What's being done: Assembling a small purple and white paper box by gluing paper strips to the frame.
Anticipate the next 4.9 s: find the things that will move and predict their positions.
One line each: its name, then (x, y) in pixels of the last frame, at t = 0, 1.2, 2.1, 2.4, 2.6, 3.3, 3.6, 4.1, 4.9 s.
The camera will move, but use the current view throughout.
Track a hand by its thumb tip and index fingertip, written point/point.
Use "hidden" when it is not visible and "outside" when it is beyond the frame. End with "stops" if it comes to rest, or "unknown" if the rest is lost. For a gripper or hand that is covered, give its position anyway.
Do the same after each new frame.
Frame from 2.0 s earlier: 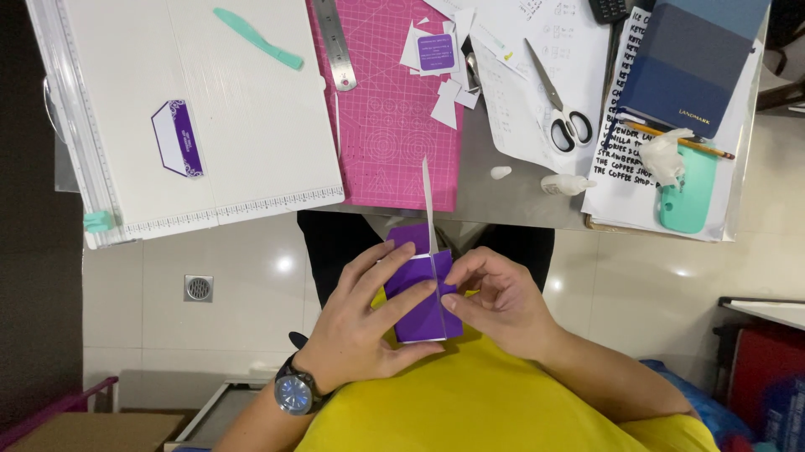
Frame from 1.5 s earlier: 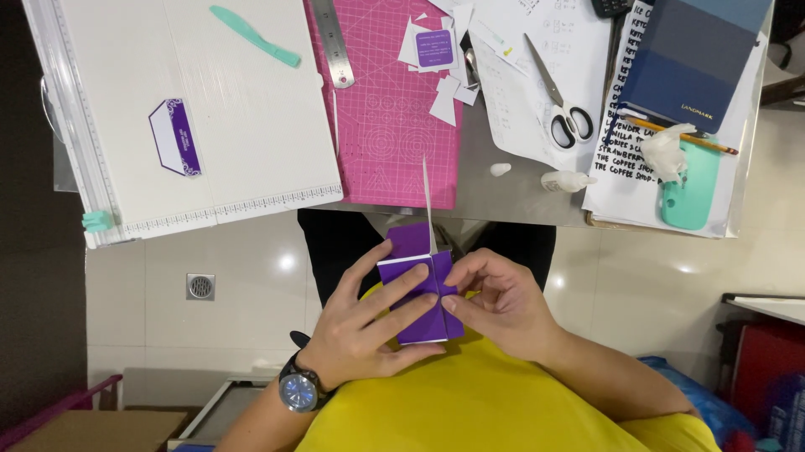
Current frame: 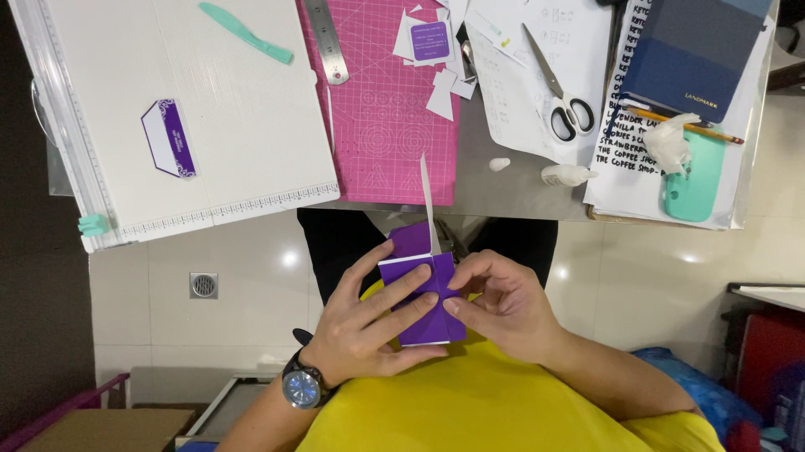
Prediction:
left hand: (450, 356)/(433, 297) (451, 359)/(439, 321) stops
right hand: (448, 302)/(454, 289) (449, 305)/(454, 291) (450, 306)/(455, 291) (452, 307)/(456, 288) (452, 308)/(457, 288) (452, 307)/(454, 246) (453, 307)/(441, 283) (454, 304)/(441, 282) (451, 303)/(439, 276)

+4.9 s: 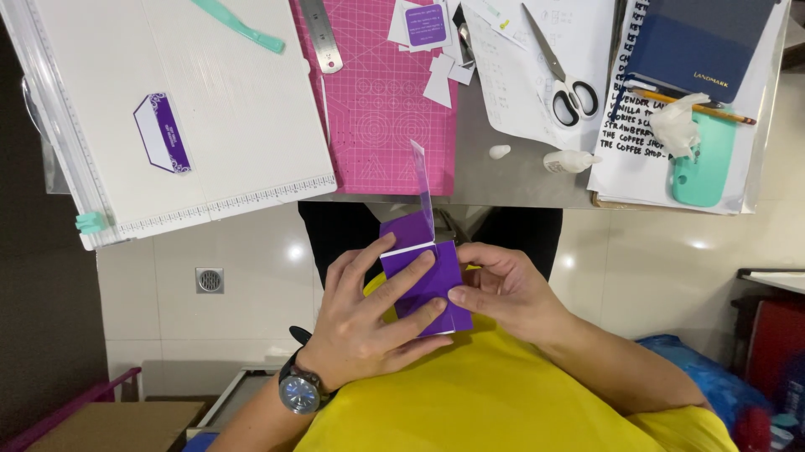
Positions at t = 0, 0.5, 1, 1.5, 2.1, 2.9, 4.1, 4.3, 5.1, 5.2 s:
purple and white paper box: (424, 277) (425, 276) (426, 276) (428, 275) (431, 276) (418, 269) (403, 278) (403, 275) (387, 272) (386, 268)
left hand: (457, 339)/(439, 307) (456, 334)/(440, 305) (455, 337)/(444, 323) (457, 336)/(444, 322) (457, 339)/(446, 323) (452, 332)/(440, 317) (435, 355)/(419, 329) (421, 361)/(403, 327) (426, 340)/(404, 297) (426, 330)/(411, 301)
right hand: (451, 294)/(438, 267) (453, 293)/(439, 267) (455, 295)/(443, 267) (456, 294)/(442, 271) (457, 294)/(441, 264) (474, 295)/(470, 321) (483, 317)/(450, 287) (479, 322)/(457, 286) (468, 238)/(412, 238) (468, 241)/(409, 243)

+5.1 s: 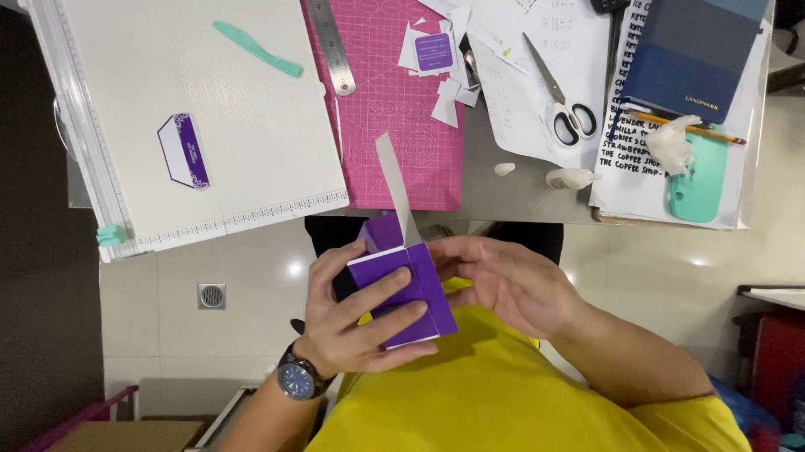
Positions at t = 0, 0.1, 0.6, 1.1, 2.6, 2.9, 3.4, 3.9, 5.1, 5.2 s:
purple and white paper box: (401, 282) (400, 279) (409, 278) (409, 274) (385, 271) (395, 259) (405, 221) (408, 157) (183, 160) (158, 186)
left hand: (438, 350)/(418, 307) (438, 340)/(424, 310) (442, 339)/(431, 311) (446, 335)/(433, 307) (424, 344)/(402, 302) (319, 310)/(322, 222) (308, 253)/(363, 205) (315, 234)/(279, 204) (210, 221)/(88, 223) (181, 254)/(81, 243)
right hand: (479, 250)/(424, 250) (479, 253)/(422, 255) (492, 246)/(428, 254) (490, 257)/(428, 262) (482, 326)/(434, 328) (439, 320)/(437, 261) (417, 279)/(405, 273) (418, 198)/(422, 202) (505, 121)/(501, 80) (516, 115)/(508, 75)

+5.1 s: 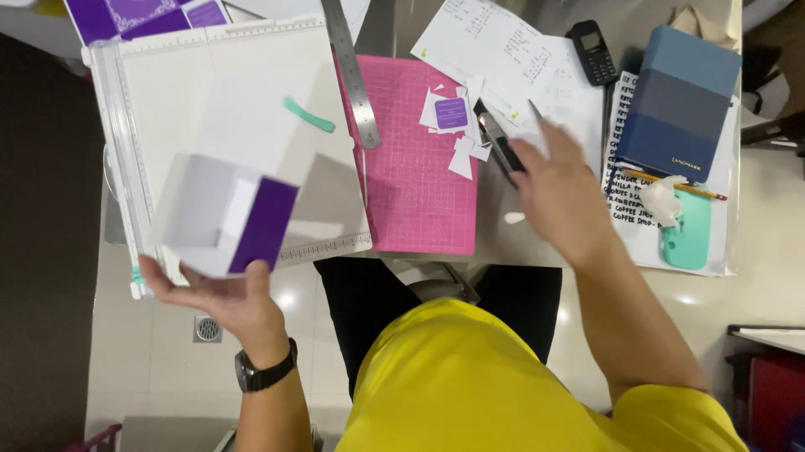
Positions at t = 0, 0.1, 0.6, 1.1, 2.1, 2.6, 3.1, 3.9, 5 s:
purple and white paper box: (226, 207) (203, 231) (227, 230) (311, 202) (312, 191) stops
folded purple paper strip: hidden hidden hidden hidden hidden (467, 97) (466, 287) (449, 251) (450, 268)
white glue bottle: (574, 226) (574, 226) (574, 226) (574, 226) (574, 226) (574, 226) (574, 226) (574, 226) (559, 243)
left hand: (255, 265)/(145, 267) (229, 296)/(138, 285) (255, 295)/(155, 283) (331, 265)/(227, 254) (346, 263)/(232, 276) (379, 290)/(356, 293) (464, 279)/(467, 268) (444, 249)/(428, 231) (443, 268)/(439, 277)
right hand: (516, 176)/(512, 141) (524, 170)/(517, 137) (487, 138)/(481, 140) (458, 132)/(486, 135) (460, 141)/(489, 115) (487, 130)/(492, 130) (500, 279)/(512, 260) (556, 246)/(624, 238) (596, 255)/(568, 223)

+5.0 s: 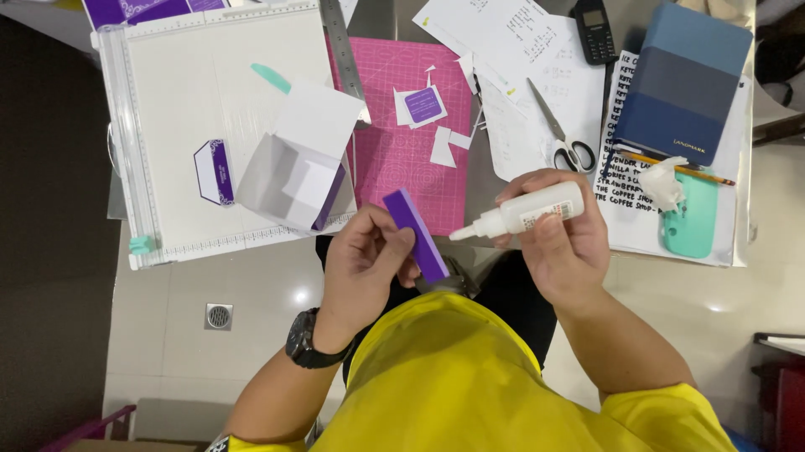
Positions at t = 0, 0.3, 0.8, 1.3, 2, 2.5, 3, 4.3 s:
folded purple paper strip: (416, 236) (427, 261) (431, 264) stops
white glue bottle: (526, 211) (514, 212) (497, 211) (495, 218) (497, 217) (499, 219) (502, 225) (503, 242)
left hand: (409, 235)/(405, 244) (423, 255)/(414, 269) (427, 259)/(414, 272) (428, 256)/(415, 270) stops
right hand: (554, 217)/(534, 190) (527, 222)/(525, 189) (494, 223)/(500, 191) (486, 227)/(491, 196) (488, 226)/(496, 195) (488, 230)/(498, 200) (489, 237)/(502, 204) (490, 254)/(502, 219)

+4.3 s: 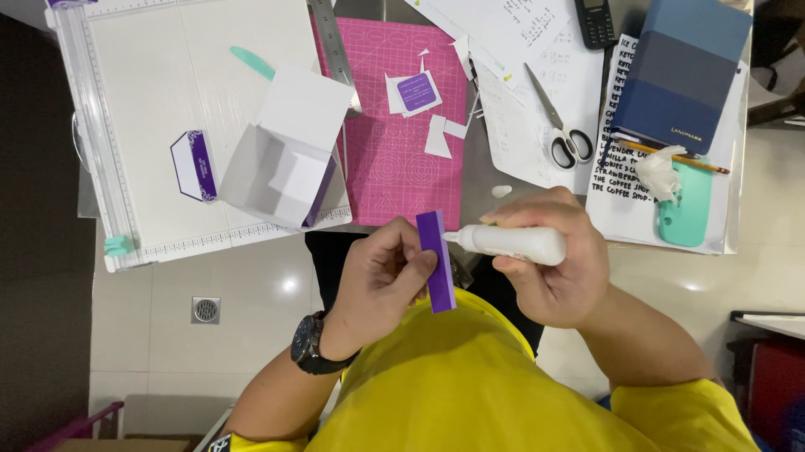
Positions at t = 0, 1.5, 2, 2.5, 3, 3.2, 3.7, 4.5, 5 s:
folded purple paper strip: (436, 261) (429, 250) (429, 250) (436, 261) (429, 261) (407, 252) (392, 246) (367, 241) (377, 251)
white glue bottle: (511, 242) (508, 291) (513, 307) (521, 279) (629, 194) (599, 195) (571, 202) (556, 204) (556, 204)
white rectangular paper scrap: (436, 137) (436, 137) (436, 137) (436, 137) (436, 137) (436, 137) (436, 137) (429, 133) (457, 192)
left hand: (432, 254)/(421, 269) (424, 244)/(413, 259) (426, 239)/(408, 258) (432, 255)/(419, 269) (424, 255)/(417, 265) (400, 245)/(399, 254) (382, 241)/(379, 247) (354, 239)/(358, 249) (368, 244)/(367, 258)
right hand: (497, 256)/(508, 218) (496, 305)/(506, 273) (501, 325)/(513, 293) (506, 290)/(521, 257) (631, 196)/(645, 179) (581, 203)/(606, 190) (538, 206)/(592, 200) (424, 154)/(445, 146) (483, 195)/(482, 185)

